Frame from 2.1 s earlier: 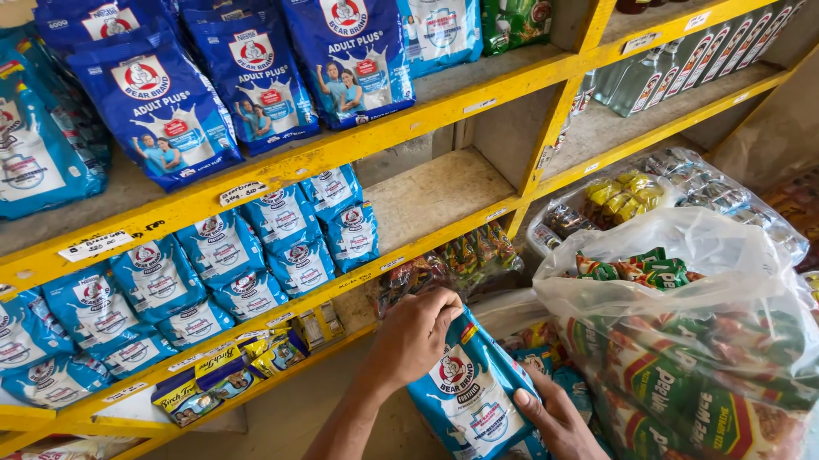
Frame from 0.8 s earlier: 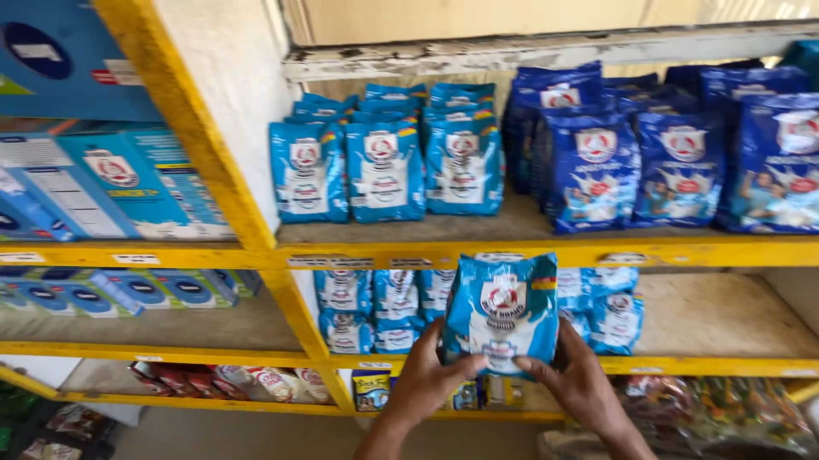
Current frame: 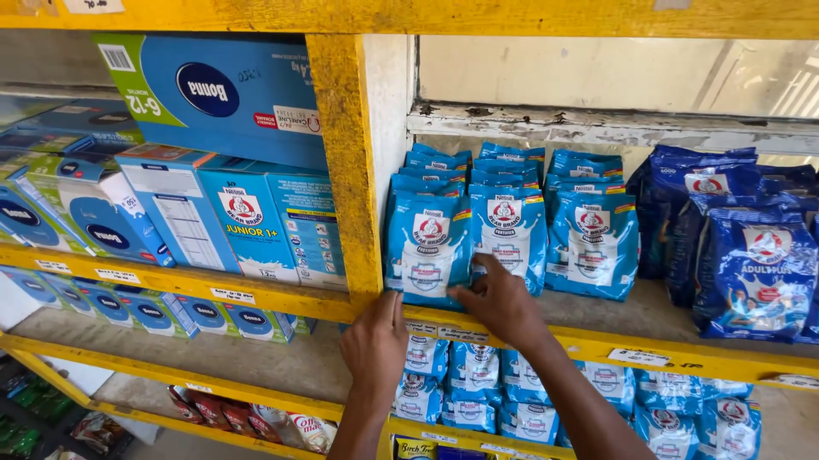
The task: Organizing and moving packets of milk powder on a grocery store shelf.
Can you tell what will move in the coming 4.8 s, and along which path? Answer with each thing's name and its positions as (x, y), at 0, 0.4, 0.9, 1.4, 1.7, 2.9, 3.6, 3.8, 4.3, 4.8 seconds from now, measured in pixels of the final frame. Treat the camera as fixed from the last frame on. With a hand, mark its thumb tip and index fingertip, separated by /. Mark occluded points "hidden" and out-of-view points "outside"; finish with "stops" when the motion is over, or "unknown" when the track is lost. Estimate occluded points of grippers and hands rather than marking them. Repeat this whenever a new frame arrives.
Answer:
left hand: (403, 299)/(398, 295) (409, 310)/(393, 294) (470, 422)/(460, 392) unknown
right hand: (453, 293)/(476, 260) (442, 292)/(461, 258) (556, 387)/(560, 373) outside outside outside outside outside outside outside

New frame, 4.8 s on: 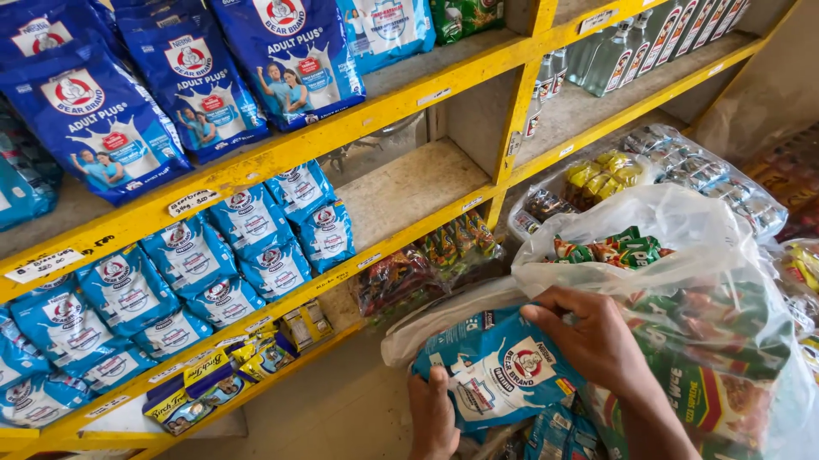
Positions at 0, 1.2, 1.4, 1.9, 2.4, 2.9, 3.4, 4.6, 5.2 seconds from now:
light blue Bear Brand milk packet: (496, 371) (482, 325) (469, 320) (330, 290) outside outside outside stops
left hand: (436, 364)/(444, 341) (481, 361)/(466, 313) (464, 357)/(453, 314) (300, 352)/(293, 297) outside outside outside (435, 425)/(432, 420) (507, 409)/(481, 356)
right hand: (529, 312)/(536, 308) (497, 359)/(498, 328) (488, 354)/(489, 328) (367, 319)/(369, 283) outside outside outside (511, 344)/(499, 320) (510, 363)/(516, 361)

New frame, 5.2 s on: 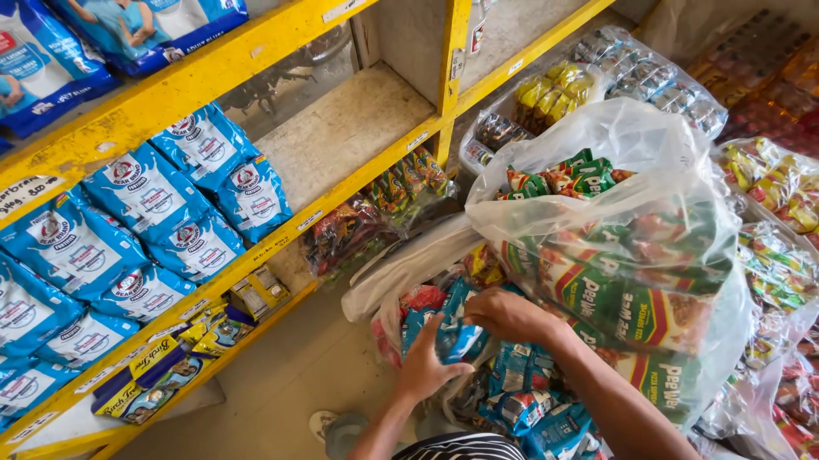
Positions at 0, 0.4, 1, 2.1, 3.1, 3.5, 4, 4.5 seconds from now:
light blue Bear Brand milk packet: (454, 326) (514, 336) (500, 312) (245, 290) outside outside outside outside
left hand: (469, 363)/(438, 315) (510, 354)/(500, 318) (503, 352)/(482, 293) (228, 383)/(178, 323) outside outside outside (82, 350)/(77, 340)
right hand: (468, 320)/(474, 317) (507, 279)/(499, 265) (513, 340)/(508, 314) (263, 321)/(263, 283) outside outside outside (21, 329)/(26, 314)

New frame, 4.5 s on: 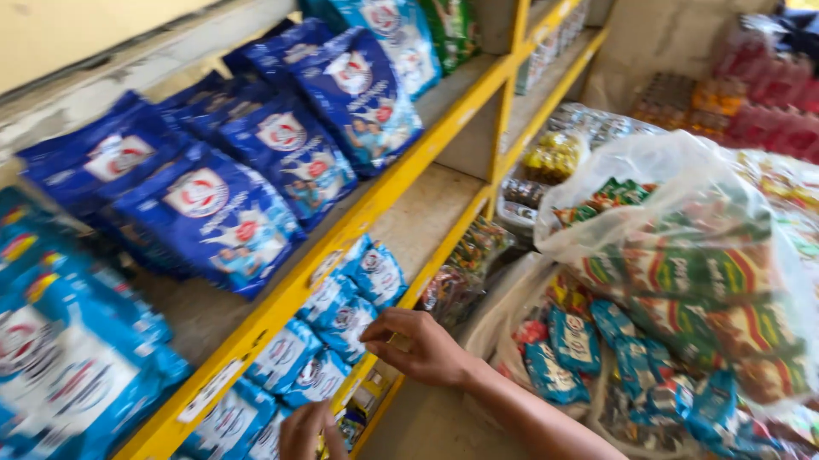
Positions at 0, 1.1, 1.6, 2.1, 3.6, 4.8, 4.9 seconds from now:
light blue Bear Brand milk packet: hidden (717, 390) (711, 328) (718, 305) (697, 279) (679, 239) (689, 246)
left hand: (326, 414)/(324, 403) (678, 408)/(671, 390) (735, 368)/(685, 322) (716, 325)/(692, 312) (667, 306)/(620, 284) (664, 270)/(627, 261) (672, 275)/(628, 263)
right hand: (370, 349)/(365, 340) (716, 385)/(745, 387) (705, 337)/(709, 333) (722, 295)/(706, 311) (712, 248)/(691, 258) (722, 274)/(698, 263) (717, 251)/(683, 238)

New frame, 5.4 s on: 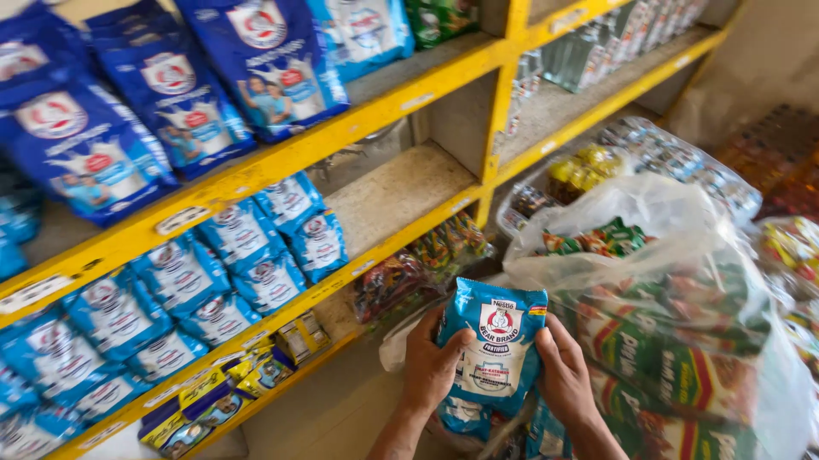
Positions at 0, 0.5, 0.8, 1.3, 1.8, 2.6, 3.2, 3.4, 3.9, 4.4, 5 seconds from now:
light blue Bear Brand milk packet: (494, 345) (291, 331) (2, 310) outside outside outside hidden hidden hidden hidden hidden
light blue Bear Brand milk packet: hidden hidden hidden hidden hidden hidden hidden hidden outside outside (585, 453)
left hand: (469, 331)/(464, 312) (281, 385)/(257, 297) (13, 367)/(28, 318) outside outside outside (135, 294)/(140, 286) (312, 349)/(319, 340) (454, 455)/(454, 445) outside (556, 420)/(550, 427)
right hand: (539, 333)/(519, 313) (353, 341)/(356, 291) (123, 317)/(131, 269) outside outside outside (185, 276)/(195, 268) (351, 329)/(357, 327) outside outside (634, 441)/(613, 435)

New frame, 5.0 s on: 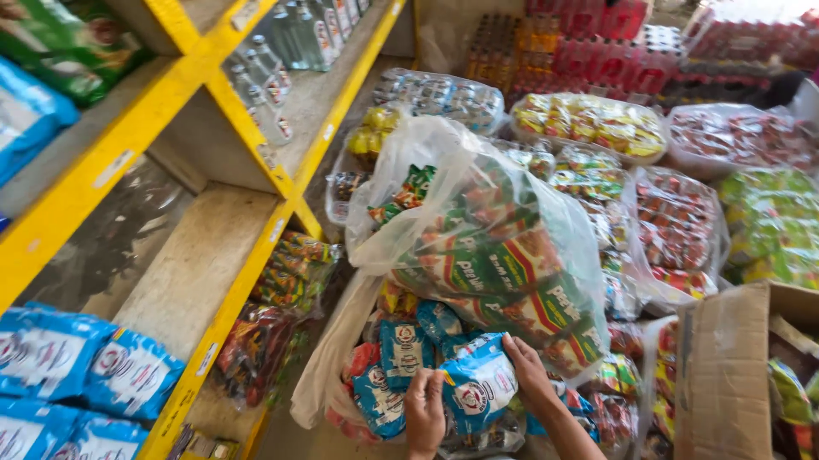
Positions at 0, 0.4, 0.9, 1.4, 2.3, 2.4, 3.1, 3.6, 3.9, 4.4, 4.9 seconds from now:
light blue Bear Brand milk packet: (477, 382) (408, 352) (386, 358) (379, 359) (403, 362) (409, 365) (436, 371) (438, 384) (439, 389) (447, 386) (434, 374)
left hand: (442, 376)/(443, 384) (351, 360)/(371, 361) (334, 373)/(351, 356) (317, 368)/(340, 361) (322, 347)/(343, 354) (329, 346)/(347, 351) (449, 371)/(422, 353) (423, 361)/(413, 346) (414, 363)/(407, 352) (440, 361)/(429, 354) (420, 347)/(397, 325)
right hand: (509, 339)/(495, 345) (457, 339)/(437, 327) (415, 363)/(416, 332) (411, 361)/(405, 361) (457, 349)/(448, 365) (464, 358)/(452, 371) (446, 373)/(441, 356) (456, 346)/(448, 346) (460, 350)/(452, 351) (461, 341)/(455, 336) (453, 361)/(441, 327)

